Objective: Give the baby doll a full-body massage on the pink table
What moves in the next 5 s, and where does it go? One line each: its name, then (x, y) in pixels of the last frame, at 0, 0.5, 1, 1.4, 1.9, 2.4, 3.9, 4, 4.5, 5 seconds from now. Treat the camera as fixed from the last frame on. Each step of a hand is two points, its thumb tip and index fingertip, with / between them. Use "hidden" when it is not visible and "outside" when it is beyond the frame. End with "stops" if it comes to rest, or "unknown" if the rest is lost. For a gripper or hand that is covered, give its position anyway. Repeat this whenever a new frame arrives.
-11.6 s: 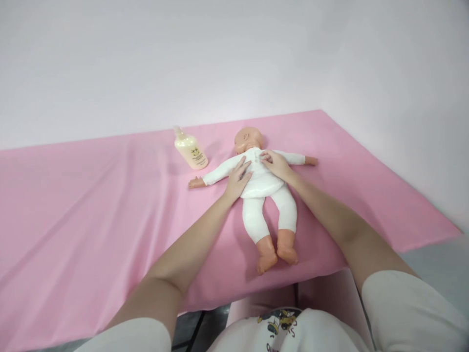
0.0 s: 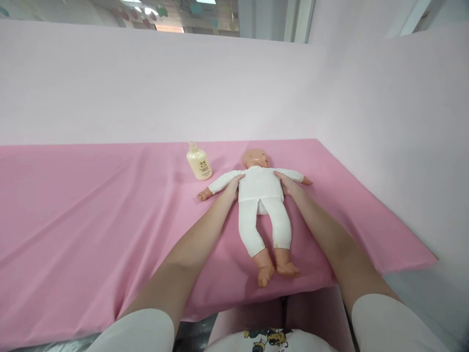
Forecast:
left hand: (246, 174)/(248, 175) (249, 178)/(253, 188) (214, 155)/(205, 140) (204, 151)/(198, 139) unknown
right hand: (275, 171)/(271, 177) (269, 175)/(270, 175) (245, 201)/(241, 189) (245, 201)/(241, 189) (249, 175)/(247, 161) (254, 154)/(254, 150) (252, 158)/(256, 150) (251, 158)/(251, 149) (252, 158)/(253, 149) (252, 158)/(257, 150)

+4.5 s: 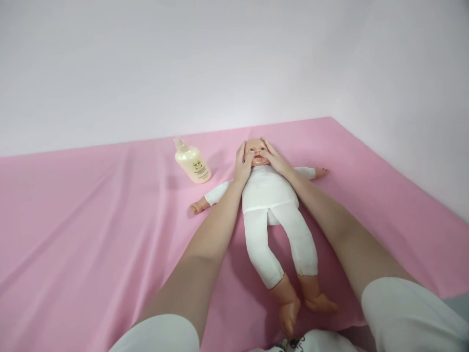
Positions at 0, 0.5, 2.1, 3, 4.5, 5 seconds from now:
left hand: (253, 149)/(246, 141) (251, 149)/(244, 141) (242, 149)/(243, 141) (252, 151)/(245, 142) (243, 148)/(240, 147) (241, 148)/(240, 150)

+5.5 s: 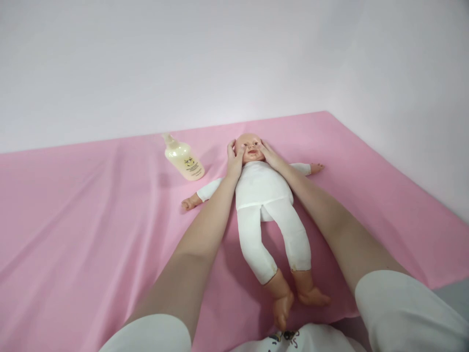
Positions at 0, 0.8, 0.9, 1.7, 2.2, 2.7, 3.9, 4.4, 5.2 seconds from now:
left hand: (243, 144)/(236, 141) (238, 141)/(237, 141) (237, 141)/(237, 141) (233, 142)/(237, 141) (254, 150)/(237, 135) (240, 145)/(237, 137) (243, 147)/(238, 140) (256, 153)/(240, 136) (252, 151)/(240, 136)

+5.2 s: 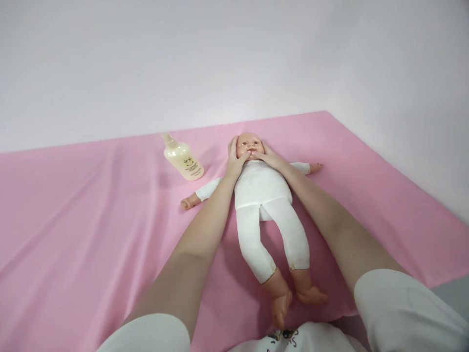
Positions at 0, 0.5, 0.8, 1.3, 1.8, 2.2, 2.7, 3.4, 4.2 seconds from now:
right hand: (250, 153)/(253, 140) (251, 150)/(253, 140) (252, 149)/(253, 139) (252, 149)/(253, 139) (251, 150)/(253, 139) (252, 147)/(252, 139) (251, 150)/(253, 139) (250, 150)/(253, 140) (253, 144)/(252, 139)

